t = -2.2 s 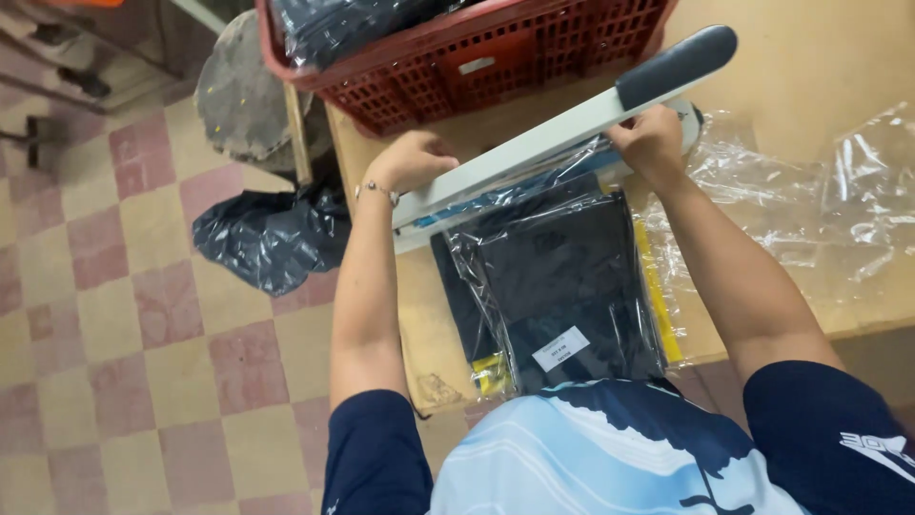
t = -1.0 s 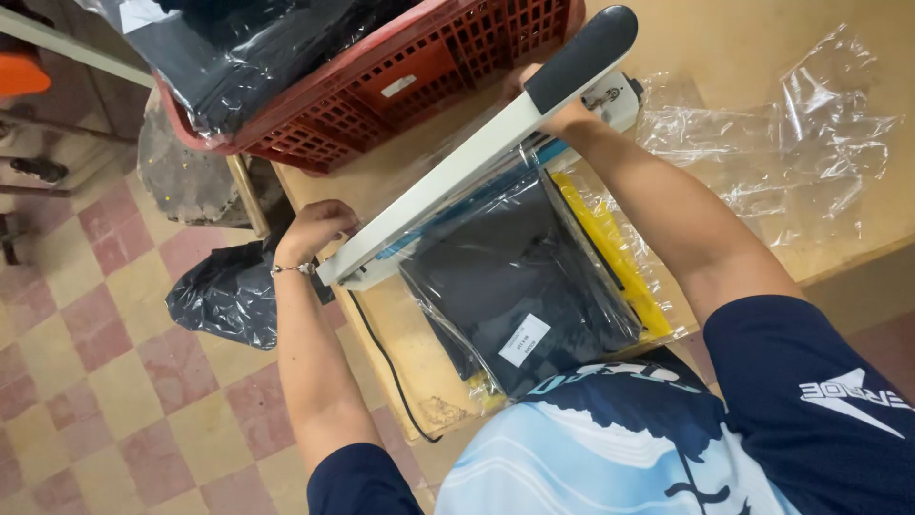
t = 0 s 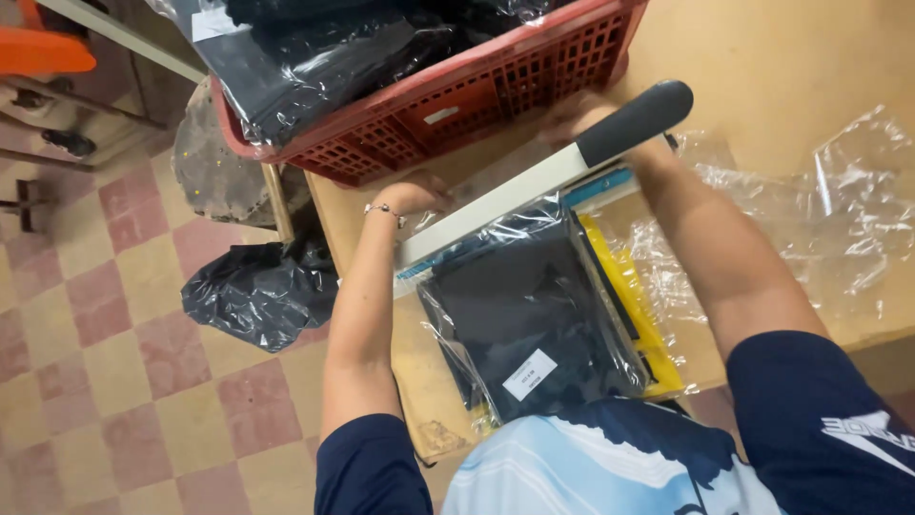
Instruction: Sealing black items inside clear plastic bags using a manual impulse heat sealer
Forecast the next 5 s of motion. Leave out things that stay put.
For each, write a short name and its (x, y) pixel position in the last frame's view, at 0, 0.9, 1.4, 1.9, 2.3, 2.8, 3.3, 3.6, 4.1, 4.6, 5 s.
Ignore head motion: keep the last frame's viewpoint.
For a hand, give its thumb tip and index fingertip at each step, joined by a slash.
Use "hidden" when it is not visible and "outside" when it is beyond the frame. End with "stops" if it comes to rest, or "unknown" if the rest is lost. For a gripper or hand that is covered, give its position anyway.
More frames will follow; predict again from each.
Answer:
white impulse heat sealer with black handle: (529, 193) (512, 206) (512, 210) (512, 212) (508, 214) stops
left hand: (448, 205)/(450, 209) (450, 196)/(449, 195) (459, 338)/(441, 342) (502, 329)/(464, 318) (493, 327)/(472, 313) (492, 329)/(476, 308) (493, 329)/(478, 307) (495, 330)/(479, 309) (497, 321)/(481, 312) stops
right hand: (542, 133)/(542, 130) (528, 196)/(556, 165) (532, 196)/(560, 172) (535, 195)/(565, 170) (531, 198)/(563, 172) (530, 201)/(565, 174) (528, 200)/(564, 175) (527, 201)/(565, 175) (528, 199)/(556, 173) stops

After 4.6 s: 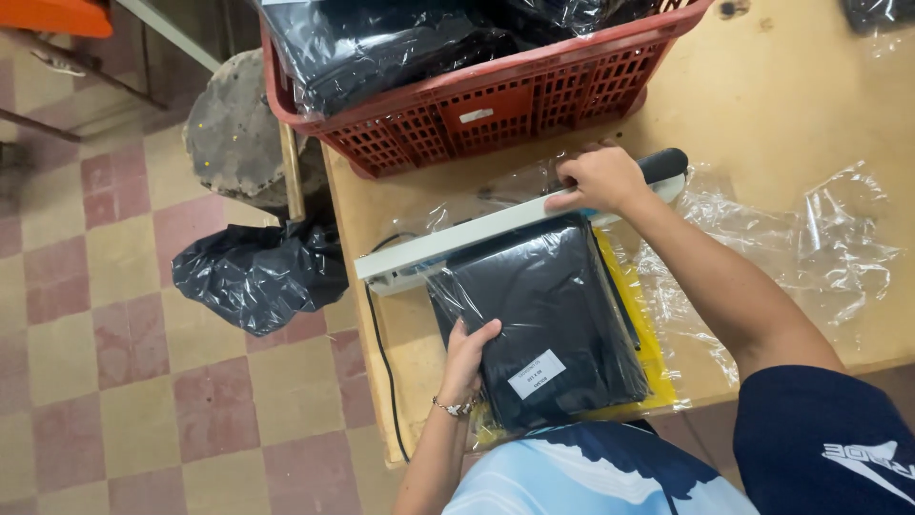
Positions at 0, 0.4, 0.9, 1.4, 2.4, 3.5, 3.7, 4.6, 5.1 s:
black items in labeled clear bag: (540, 323) (544, 323) (533, 342) (455, 347) outside outside outside outside outside
left hand: (501, 319)/(488, 314) (500, 318)/(488, 313) (502, 369)/(482, 352) (437, 427)/(403, 390) outside (537, 5)/outside (541, 9)/outside (658, 306)/(639, 255) (823, 288)/(836, 246)
right hand: (544, 205)/(573, 185) (543, 205)/(572, 186) (546, 203)/(574, 178) (695, 342)/(602, 262) outside outside outside (695, 296)/(690, 301) (903, 205)/(897, 220)

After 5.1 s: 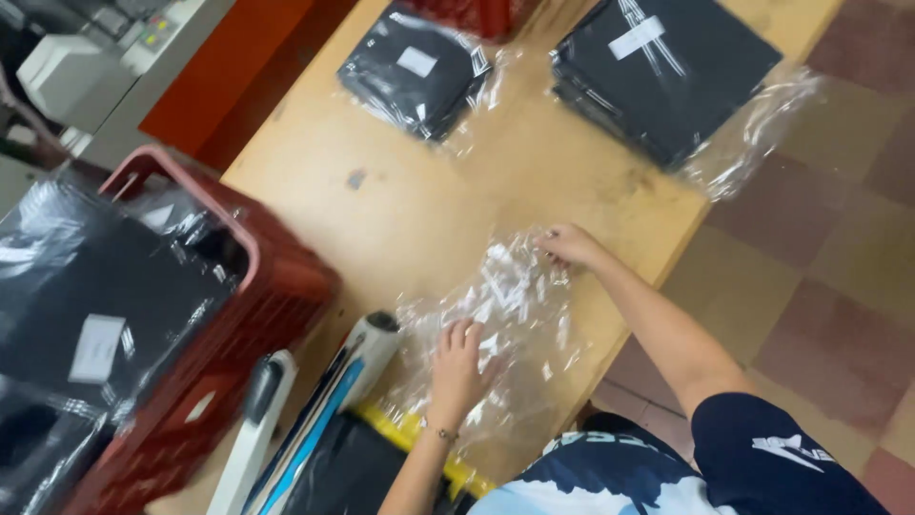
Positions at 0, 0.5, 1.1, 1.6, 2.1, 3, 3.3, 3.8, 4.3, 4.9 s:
black items in labeled clear bag: (665, 72) (665, 72) (646, 76) (585, 200) (510, 354) (431, 480) (427, 494) (420, 500) (434, 480) (447, 477)
left hand: (497, 361)/(479, 327) (540, 291)/(527, 263) (528, 344)/(514, 323) (502, 410)/(486, 384) (433, 497)/(376, 441) outside outside outside (244, 514)/(246, 499) (243, 501)/(244, 490)
right hand: (533, 238)/(544, 245) (699, 164)/(665, 178) (708, 154)/(695, 162) unknown

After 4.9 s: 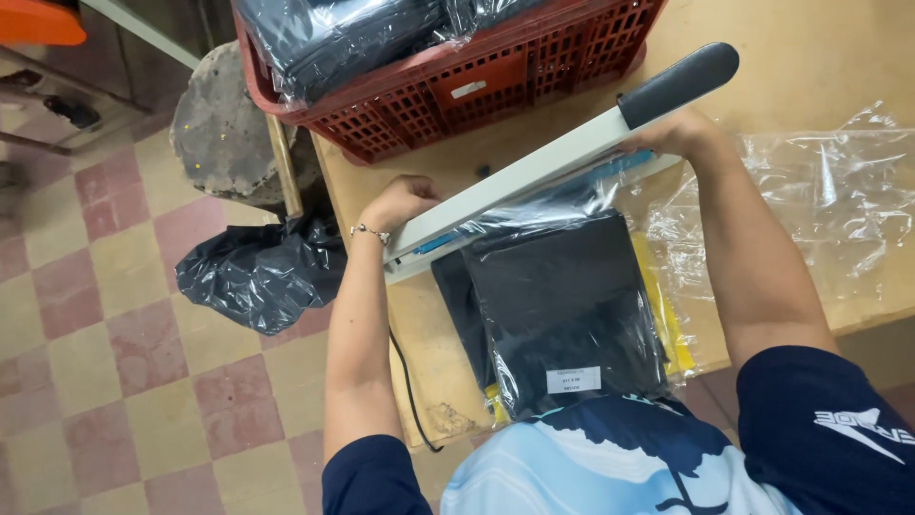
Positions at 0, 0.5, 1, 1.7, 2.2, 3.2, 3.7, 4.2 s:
white impulse heat sealer with black handle: (546, 172) (546, 172) (546, 172) (533, 180) (537, 189) (523, 198) stops
black items in labeled clear bag: (563, 312) (542, 306) (532, 304) (539, 307) stops
left hand: (441, 205)/(441, 198) (395, 215)/(401, 214) (431, 188)/(429, 182) (438, 193)/(435, 202) (440, 199)/(440, 200) (518, 317)/(478, 307) (506, 317)/(481, 303) (500, 314)/(482, 306)
right hand: (610, 149)/(628, 141) (567, 126)/(558, 127) (558, 125)/(554, 123) (567, 127)/(585, 121) (549, 176)/(578, 149) (551, 177)/(571, 158) stops

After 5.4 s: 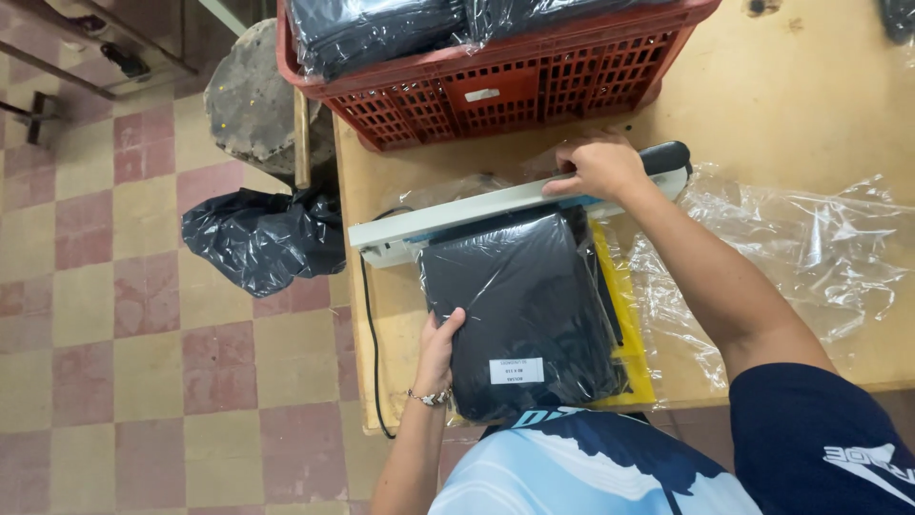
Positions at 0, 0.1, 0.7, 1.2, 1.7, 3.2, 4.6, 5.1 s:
white impulse heat sealer with black handle: (518, 203) (516, 202) (518, 202) (515, 202) (516, 202) (540, 177) stops
black items in labeled clear bag: (520, 315) (519, 314) (519, 314) (518, 314) (513, 332) outside (818, 15) (818, 15)
left hand: (465, 307)/(456, 302) (463, 307)/(455, 302) (472, 309)/(459, 303) (466, 307)/(455, 304) (470, 332)/(460, 324) outside outside outside
right hand: (543, 191)/(569, 175) (542, 192)/(570, 175) (541, 192)/(569, 175) (543, 193)/(570, 173) (538, 187)/(568, 172) (874, 4)/outside outside unknown

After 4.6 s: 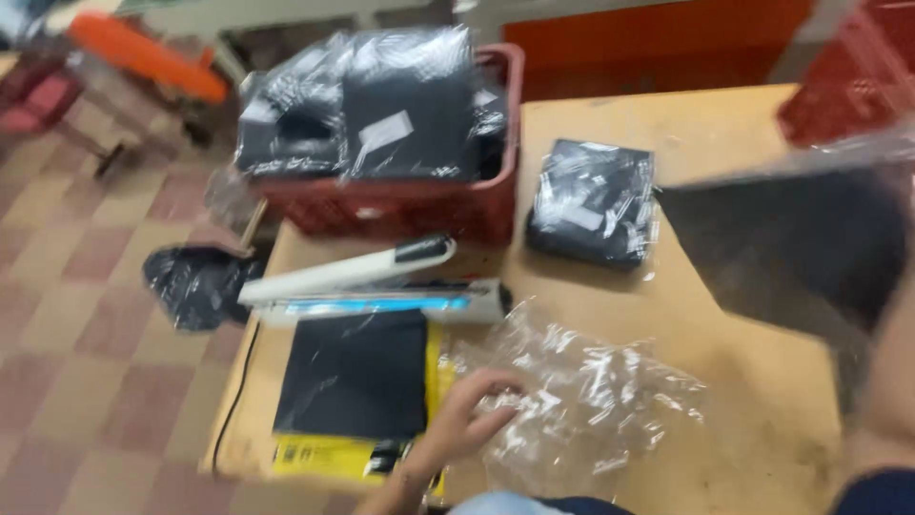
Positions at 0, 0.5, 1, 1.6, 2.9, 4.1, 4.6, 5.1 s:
black items in labeled clear bag: (793, 243) (568, 374) (351, 500) (256, 464) (362, 411) (342, 394) (365, 394) (366, 381)
left hand: (516, 405)/(524, 390) outside outside/(297, 455) outside/(140, 494) (315, 351)/(313, 344) (259, 273)/(253, 274) (322, 283)/(325, 280) (304, 275)/(311, 275)

